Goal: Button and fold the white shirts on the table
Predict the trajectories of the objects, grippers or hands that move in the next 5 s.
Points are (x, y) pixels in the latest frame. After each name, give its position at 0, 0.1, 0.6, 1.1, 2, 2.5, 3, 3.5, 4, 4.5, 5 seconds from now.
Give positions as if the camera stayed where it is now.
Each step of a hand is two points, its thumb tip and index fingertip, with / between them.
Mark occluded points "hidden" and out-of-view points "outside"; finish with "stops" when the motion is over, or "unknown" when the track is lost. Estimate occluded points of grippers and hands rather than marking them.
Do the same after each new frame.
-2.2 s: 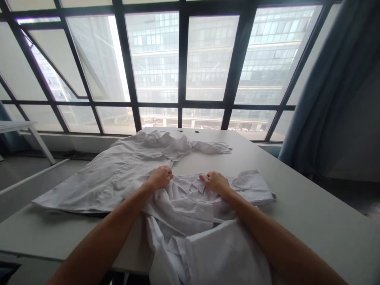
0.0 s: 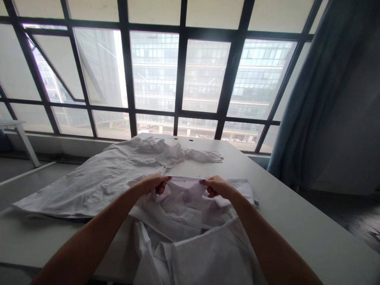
right hand: (197, 180)/(202, 185) (196, 174)/(196, 177) (182, 199)/(187, 199) (187, 191)/(185, 195) (190, 192)/(189, 195) (183, 193)/(189, 200) (181, 199)/(189, 208) (186, 197)/(188, 205) (190, 193)/(194, 199) (189, 193)/(188, 198) (191, 194)/(189, 200)

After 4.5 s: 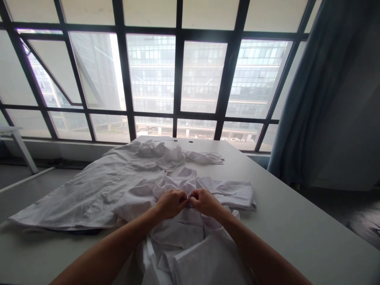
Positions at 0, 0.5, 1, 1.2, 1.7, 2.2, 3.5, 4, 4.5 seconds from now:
white button-up shirt: (188, 233) (188, 232) (187, 231) (188, 232) (187, 232) (188, 231) (188, 224) (123, 193) (122, 173)
left hand: (186, 201)/(185, 203) (187, 202)/(185, 204) (185, 199)/(185, 204) (188, 196)/(187, 202) (188, 194)/(186, 200) (168, 178)/(168, 183) (154, 168)/(153, 170) unknown
right hand: (192, 199)/(191, 204) (194, 200)/(192, 206) (190, 198)/(191, 201) (188, 198)/(191, 202) (190, 197)/(192, 201) (215, 192)/(216, 198) (234, 189)/(235, 190) (210, 176)/(215, 180) (182, 141)/(186, 127)

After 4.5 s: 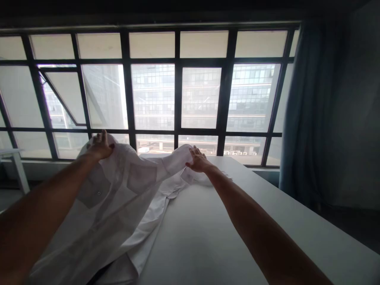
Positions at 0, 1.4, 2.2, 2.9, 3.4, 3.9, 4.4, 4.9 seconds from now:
white button-up shirt: (116, 206) (107, 218) (107, 218) (107, 218) (120, 229) (140, 247) (155, 251) (198, 252)
left hand: (115, 142)/(106, 135) (190, 223)/(188, 209) (196, 234)/(195, 223) (195, 237)/(195, 227) unknown
right hand: (186, 163)/(189, 147) (210, 224)/(209, 223) (207, 229)/(206, 230) (203, 227)/(203, 224) (208, 234)/(207, 230) (210, 231)/(205, 212) (227, 218)/(221, 215) (247, 208)/(241, 205)

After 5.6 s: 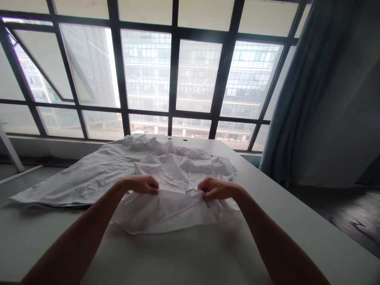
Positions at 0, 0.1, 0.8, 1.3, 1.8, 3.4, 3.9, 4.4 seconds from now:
white button-up shirt: (178, 198) (178, 201) (185, 210) (186, 210) (186, 209) (186, 202) (186, 198) (184, 197)
left hand: (160, 195)/(153, 196) (160, 192)/(155, 195) (157, 177)/(156, 178) (113, 157)/(109, 151) (176, 221)/(171, 213) (170, 202)/(175, 192) (167, 193)/(178, 190) (174, 227)/(187, 203)
right hand: (204, 202)/(204, 202) (212, 199)/(212, 202) (205, 196)/(204, 183) (205, 196)/(203, 183) (204, 195)/(202, 182) (200, 185)/(202, 186) (196, 216)/(191, 213) (191, 224)/(184, 218)

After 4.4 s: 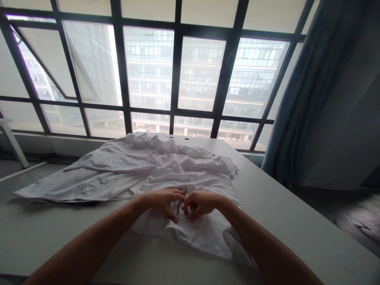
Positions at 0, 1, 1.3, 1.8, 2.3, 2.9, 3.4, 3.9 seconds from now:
white button-up shirt: (185, 196) (184, 195) (184, 195) (186, 198) (187, 203) (186, 209) (184, 218) (183, 220)
left hand: (175, 226)/(189, 202) (176, 212)/(185, 197) (178, 201)/(184, 194) (165, 216)/(179, 203) (167, 222)/(175, 198) (161, 186)/(161, 177) (160, 183)/(149, 186) (160, 193)/(163, 182)
right hand: (193, 224)/(185, 217) (179, 238)/(178, 225) (181, 228)/(184, 225) (189, 214)/(188, 218) (210, 199)/(206, 186) (208, 191)/(206, 182) (204, 192)/(205, 190) (214, 180)/(211, 178)

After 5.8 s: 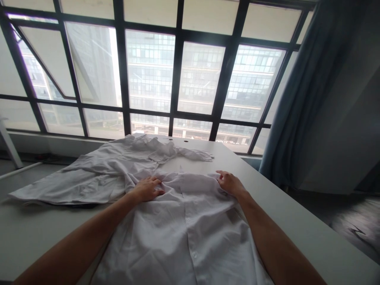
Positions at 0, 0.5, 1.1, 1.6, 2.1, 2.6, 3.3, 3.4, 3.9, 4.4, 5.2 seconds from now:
white button-up shirt: (184, 228) (184, 229) (183, 227) (183, 228) (184, 228) (183, 228) (184, 228) (183, 229) (184, 231) (183, 228) (185, 236)
left hand: (163, 192)/(162, 185) (164, 192)/(162, 185) (164, 190)/(163, 185) (163, 191)/(163, 185) (163, 190)/(162, 185) (163, 191)/(162, 184) (163, 185)/(160, 184) (162, 180)/(159, 182) (162, 178)/(163, 179) (160, 173)/(160, 174) (172, 191)/(171, 194)
right hand: (220, 180)/(217, 175) (218, 190)/(215, 187) (250, 172)/(250, 169) (242, 193)/(243, 192) (240, 179)/(243, 180) (243, 192)/(248, 191) (219, 177)/(221, 183) (214, 181)/(220, 189) (209, 192)/(208, 188) (217, 174)/(217, 174) (220, 197)/(218, 197)

